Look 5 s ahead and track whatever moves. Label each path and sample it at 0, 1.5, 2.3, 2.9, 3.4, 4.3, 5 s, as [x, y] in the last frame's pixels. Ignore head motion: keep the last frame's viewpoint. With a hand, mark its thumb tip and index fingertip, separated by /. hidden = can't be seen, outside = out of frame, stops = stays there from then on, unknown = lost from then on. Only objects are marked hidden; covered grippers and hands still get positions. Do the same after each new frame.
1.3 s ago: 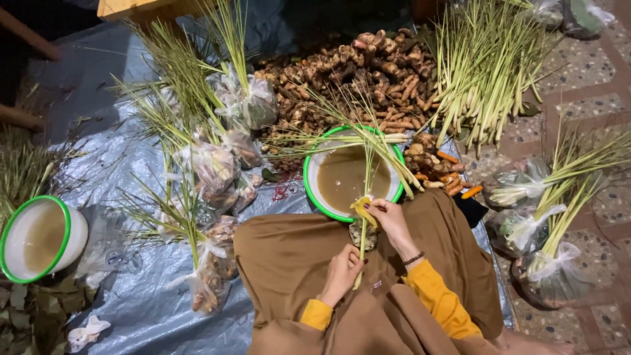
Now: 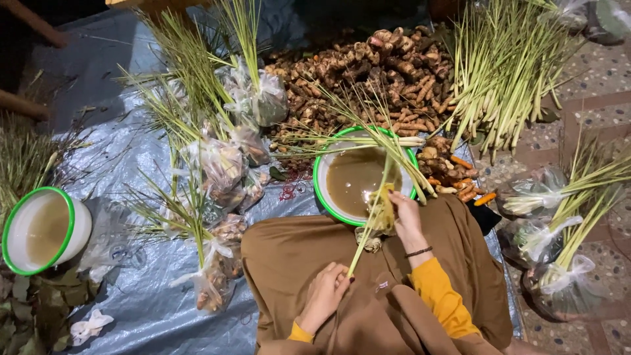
lemongrass stalk: [378, 202] [352, 220] [355, 209] [377, 221] [381, 232] [374, 239] [370, 241]
yellow-stained cloth: [380, 217] [389, 213] stops
left hand: [346, 281]/[349, 279] [311, 278]/[310, 272] [317, 268]/[319, 267] [330, 275]/[330, 278] [338, 281]/[337, 284] [329, 304]/[325, 310] [315, 305]/[312, 310]
right hand: [392, 196]/[389, 191] [416, 197]/[412, 188] [405, 209]/[397, 198] [411, 204]/[407, 196] [416, 201]/[411, 197] [408, 207]/[402, 197] [412, 200]/[409, 192]

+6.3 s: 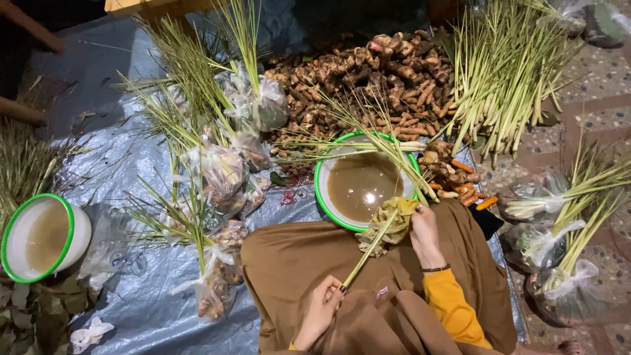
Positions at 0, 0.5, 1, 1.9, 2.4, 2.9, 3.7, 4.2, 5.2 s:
lemongrass stalk: [378, 238] [378, 247] [378, 251] [388, 223] [381, 245] [358, 220] [281, 213] [267, 231] [274, 260]
yellow-stained cloth: [387, 224] [389, 225] [392, 226] [382, 228] [385, 235] [364, 241] [365, 253] [373, 249] [372, 249]
left hand: [340, 293]/[343, 293] [338, 303]/[338, 307] [334, 311]/[333, 312] [359, 264]/[364, 264] [359, 250]/[363, 243] [355, 207]/[360, 213] [279, 209]/[289, 209] [359, 243]/[356, 233] [358, 240]/[361, 239]
right hand: [408, 210]/[403, 203] [418, 207]/[415, 198] [422, 209]/[417, 202] [396, 220]/[387, 213] [393, 229]/[387, 219] [361, 243]/[356, 233] [367, 257]/[361, 242] [371, 246]/[367, 240] [375, 241]/[369, 232]

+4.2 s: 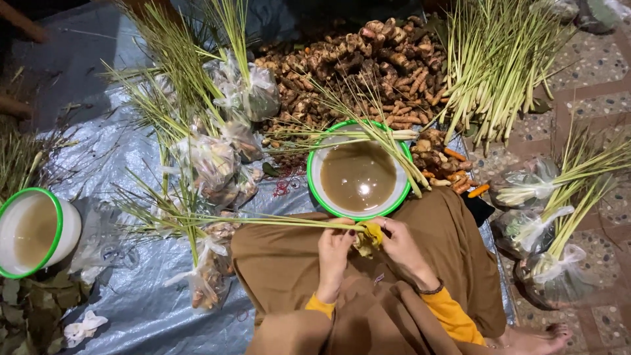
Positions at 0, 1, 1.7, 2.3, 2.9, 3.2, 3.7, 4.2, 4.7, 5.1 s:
lemongrass stalk: [261, 221] [270, 250] [280, 275] [280, 271] [287, 281] [286, 283] [286, 282] [272, 251] [278, 266] [268, 251]
left hand: [354, 232]/[351, 222] [353, 228]/[356, 227] [358, 232]/[362, 232] [356, 230]/[361, 231] [356, 232]/[362, 233] [357, 232]/[363, 234] [356, 234]/[362, 235] [359, 230]/[358, 233] [359, 236]/[358, 234] [366, 236]/[365, 235]
right hand: [365, 234]/[362, 229] [370, 230]/[364, 221] [385, 219]/[375, 215] [382, 218]/[374, 218] [375, 218]/[373, 213] [364, 227]/[371, 217] [370, 229]/[374, 218] [361, 236]/[368, 223] [377, 228]/[373, 221] [371, 227]/[374, 230]

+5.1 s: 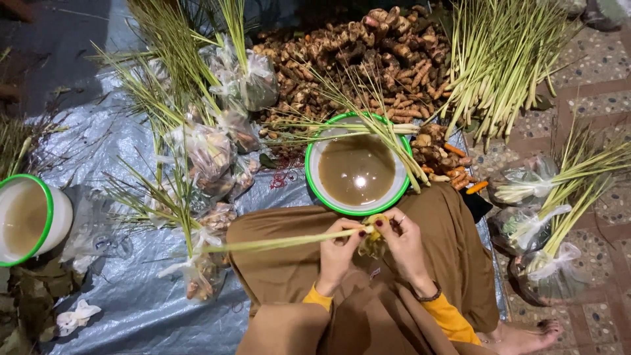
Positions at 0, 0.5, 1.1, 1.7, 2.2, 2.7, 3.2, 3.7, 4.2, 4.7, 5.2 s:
lemongrass stalk: [266, 245] [281, 195] [296, 173] [272, 259] [269, 246] [275, 234] [278, 223] [279, 216] [278, 225] [273, 248] [276, 260]
left hand: [366, 230]/[365, 229] [358, 223]/[364, 234] [357, 228]/[359, 243] [369, 231]/[368, 241] [369, 229]/[371, 246] [364, 232]/[365, 248] [372, 236]/[370, 254] [366, 235]/[371, 251] [369, 238]/[371, 254] [376, 243]/[376, 248] [375, 247]/[378, 244]
right hand: [372, 222]/[374, 225] [360, 238]/[372, 231] [358, 232]/[374, 244] [379, 223]/[384, 245] [391, 220]/[395, 244] [391, 223]/[393, 251] [389, 223]/[396, 253] [369, 241]/[380, 247] [379, 238]/[384, 251] [374, 241]/[384, 247] [380, 230]/[387, 247]

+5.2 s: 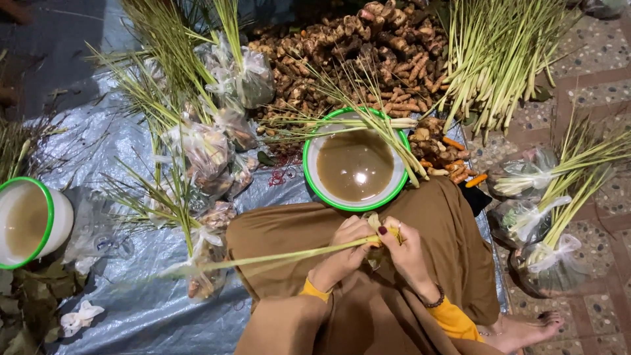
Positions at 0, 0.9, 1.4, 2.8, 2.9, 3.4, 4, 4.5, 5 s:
lemongrass stalk: [274, 258] [271, 198] [339, 155] [368, 123] stops
yellow-stained cloth: [380, 242] [382, 254] [391, 238] [373, 237] [369, 238] [376, 227] stops
left hand: [373, 244]/[377, 242] [367, 233]/[363, 247] [367, 236]/[361, 240] [369, 241]/[371, 216] [371, 239]/[368, 214] [362, 224]/[358, 222] [361, 229]/[357, 231] stops
right hand: [379, 227]/[385, 244] [377, 245]/[373, 233] [410, 200]/[410, 192] [379, 215]/[374, 208] [370, 220]/[366, 214] [441, 137]/[438, 136] [420, 118]/[414, 113] [418, 126]/[416, 117] [408, 124]/[406, 112]

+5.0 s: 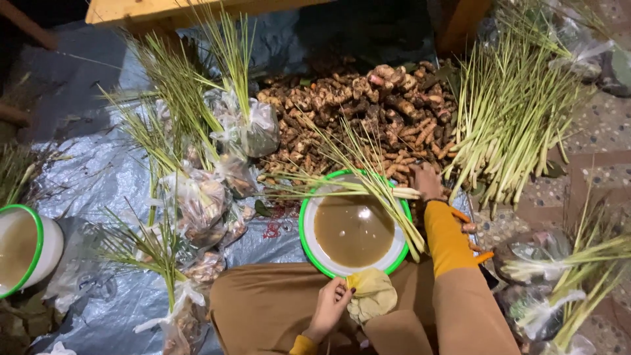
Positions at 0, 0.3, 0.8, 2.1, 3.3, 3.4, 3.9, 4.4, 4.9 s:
small turmeric root: hidden [414, 171] [369, 201] [351, 242] [356, 241] [357, 247] [354, 252] [356, 254] [359, 256]
left hand: [353, 291]/[349, 293] [352, 290]/[349, 290] [356, 288]/[352, 288] [351, 245]/[350, 238] [348, 245]/[349, 238] [351, 254]/[353, 244] [353, 257]/[356, 248] [354, 259]/[357, 250] [354, 262]/[358, 254]
right hand: [412, 177]/[411, 164] [412, 171]/[414, 168] [383, 201]/[383, 206] [407, 269]/[407, 273] [405, 260]/[406, 256] [403, 258]/[401, 249] [361, 251]/[362, 242] [369, 250]/[366, 249] [373, 248]/[372, 250]

